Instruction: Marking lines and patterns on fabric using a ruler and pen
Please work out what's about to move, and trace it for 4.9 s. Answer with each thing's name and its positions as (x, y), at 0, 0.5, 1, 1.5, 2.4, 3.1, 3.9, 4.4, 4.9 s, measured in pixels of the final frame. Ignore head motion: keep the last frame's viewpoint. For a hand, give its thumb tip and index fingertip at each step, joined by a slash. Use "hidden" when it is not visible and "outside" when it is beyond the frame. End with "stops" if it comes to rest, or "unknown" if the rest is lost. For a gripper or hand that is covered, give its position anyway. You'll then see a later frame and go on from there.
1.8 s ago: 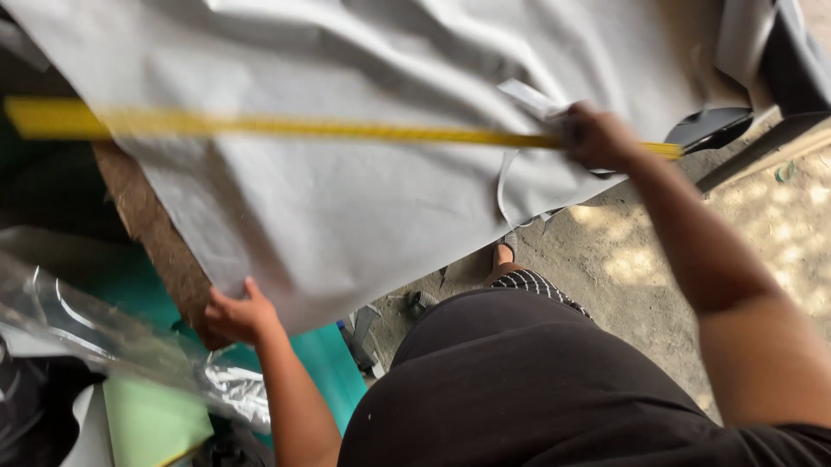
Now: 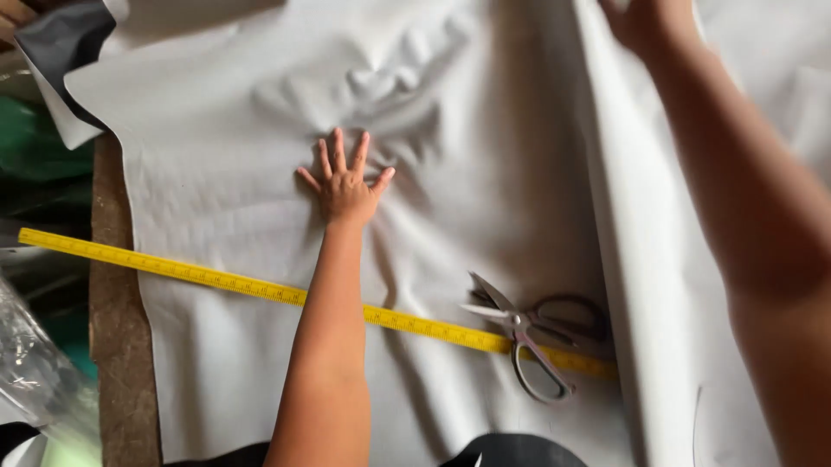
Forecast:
long yellow ruler: (318, 301) (318, 301) (318, 301) (318, 301) (318, 301) (306, 331) (351, 187) (307, 215) (312, 298)
dark-handled scissors: (526, 324) (526, 324) (526, 324) (526, 324) (710, 308) (741, 343) stops
large light grey fabric sheet: (428, 195) (474, 221) (441, 266) (410, 318) (401, 317) (427, 302) (360, 338) (359, 339) (381, 366)
left hand: (388, 171)/(365, 136) (290, 361)/(269, 347) (190, 434)/(162, 439) (183, 438)/(151, 437) (165, 452)/(149, 449) (175, 466)/(153, 462) outside outside outside
right hand: (612, 55)/(626, 16) outside (806, 408)/(795, 387) (556, 392)/(564, 355) (659, 353)/(691, 379) (473, 424)/(485, 406) (307, 263)/(287, 238) (302, 344)/(301, 314) (316, 425)/(318, 387)

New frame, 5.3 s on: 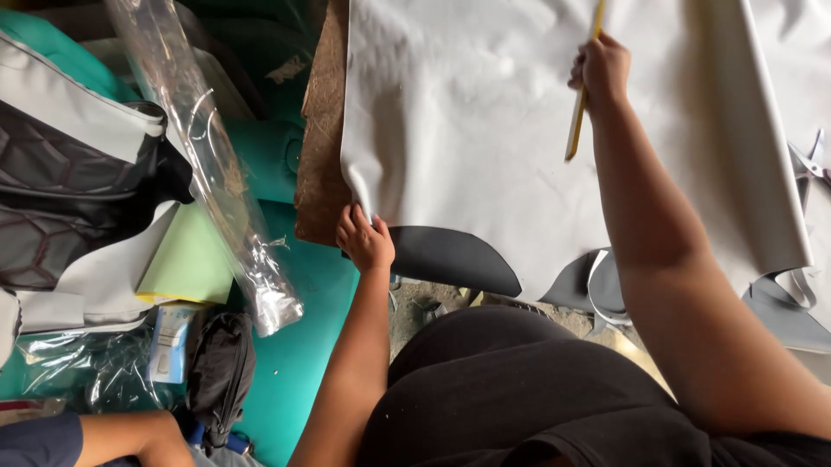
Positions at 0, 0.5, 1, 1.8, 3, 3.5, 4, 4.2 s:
long yellow ruler: (599, 16) (552, 46) (530, 37) (454, 22) outside outside (627, 58) (510, 118)
large light grey fabric sheet: (565, 110) (529, 126) (585, 123) (603, 123) (606, 97) (620, 101) (617, 124) (618, 122)
left hand: (372, 215)/(357, 203) (370, 211)/(360, 202) (371, 223)/(364, 205) (374, 235)/(365, 226) (377, 231)/(368, 222) (378, 231)/(368, 221) (348, 206)/(334, 193) (321, 189)/(302, 175)
right hand: (584, 54)/(586, 53) (544, 82)/(540, 79) (526, 99)/(517, 63) (476, 80)/(458, 49) (501, 48)/(491, 33) (534, 71)/(523, 39) (701, 192)/(705, 152) (649, 219)/(645, 191)

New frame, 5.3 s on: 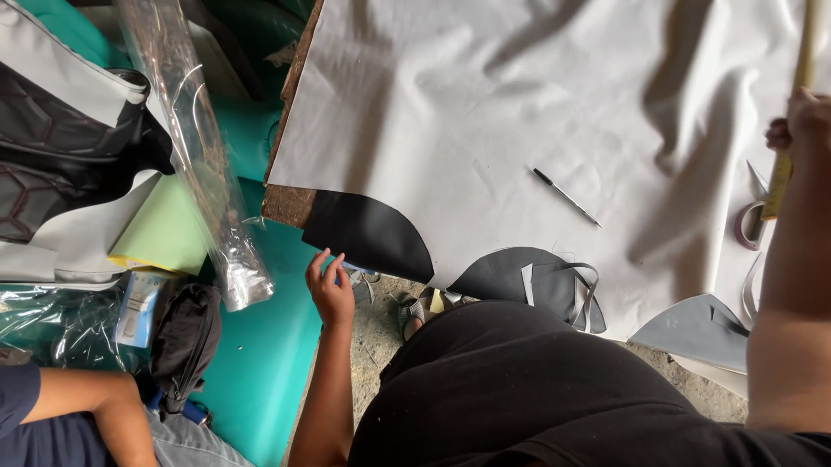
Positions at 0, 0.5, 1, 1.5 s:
long yellow ruler: (805, 58) (775, 93) (745, 127) (435, 153)
left hand: (337, 263)/(343, 253) (348, 243)/(357, 234) (390, 261)/(402, 256) (397, 198)/(410, 179)

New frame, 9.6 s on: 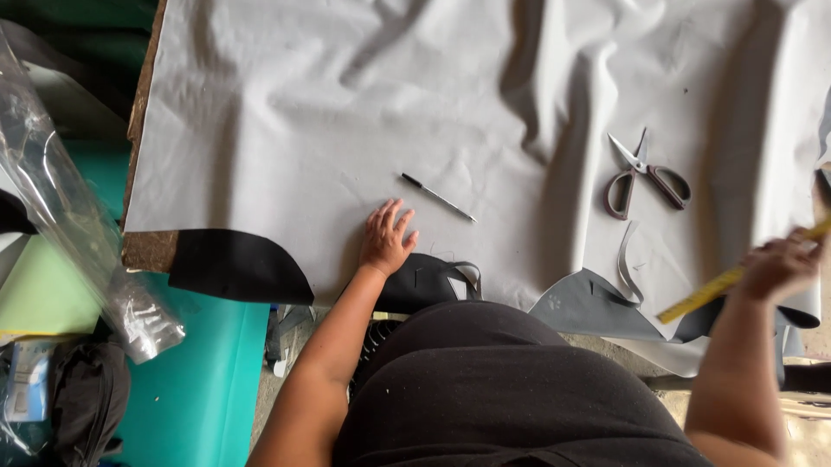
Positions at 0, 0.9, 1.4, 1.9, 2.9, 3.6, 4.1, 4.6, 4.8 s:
long yellow ruler: (792, 246) (295, 205) (302, 202) (334, 217) (334, 217) (334, 217) (347, 213) (400, 222) (390, 240)
ballpoint pen with black cap: (438, 197) (438, 197) (438, 197) (438, 197) (438, 197) (469, 212) (448, 223) (467, 248) (469, 261)
large light grey fabric sheet: (474, 123) (474, 123) (437, 126) (464, 113) (456, 154) (456, 154) (447, 182) (427, 180) (417, 176)
left hand: (416, 230)/(412, 210) (261, 223)/(239, 196) (263, 201)/(233, 179) (276, 201)/(240, 182) (337, 230)/(297, 211) (189, 226)/(153, 219) (206, 214)/(163, 192) (147, 166)/(136, 167) (127, 170)/(100, 157)
right hand: (796, 232)/(830, 223) (497, 218)/(507, 201) (644, 291)/(646, 301) (774, 261)/(758, 277) (818, 151)/(800, 141) (473, 224)/(479, 212) (443, 216)/(437, 206) (477, 271)/(451, 242) (467, 276)/(451, 258)

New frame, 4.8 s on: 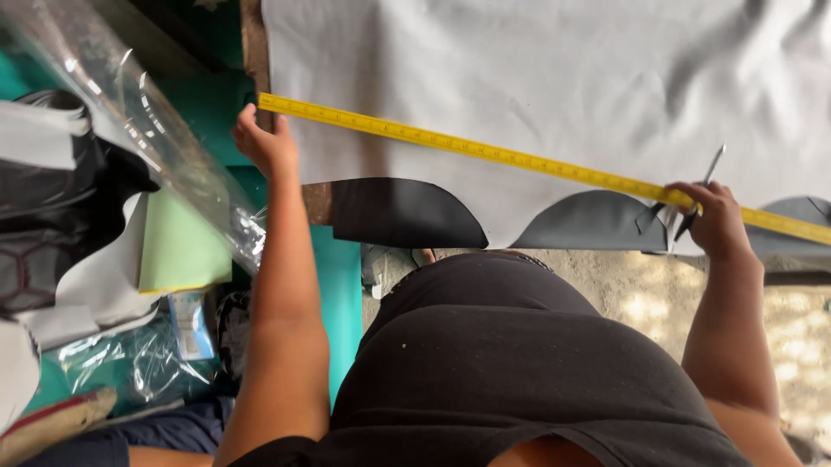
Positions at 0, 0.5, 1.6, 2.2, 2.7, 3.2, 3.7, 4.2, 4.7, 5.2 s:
long yellow ruler: (552, 167) (545, 183) (516, 187) (505, 188) (521, 188) (535, 186) (532, 184) (522, 182) (523, 177) (544, 178)
ballpoint pen with black cap: (701, 192) (678, 179) (714, 187) (708, 188) (708, 184) (715, 184) (713, 184) (713, 179) (486, 106) (347, 130)
left hand: (278, 116)/(251, 105) (375, 173)/(334, 167) (377, 177)/(331, 173) (405, 178)/(354, 168) (411, 177)/(347, 172) (412, 173)/(342, 168) (412, 171)/(358, 167) (433, 170)/(352, 164) (436, 167)/(361, 161) (438, 166)/(366, 156)
right hand: (686, 206)/(665, 188) (664, 194)/(642, 180) (672, 190)/(682, 177) (666, 196)/(677, 180) (669, 195)/(676, 180) (675, 194)/(681, 178) (676, 194)/(681, 177) (676, 191)/(682, 174) (469, 114)/(464, 107) (332, 141)/(344, 145)

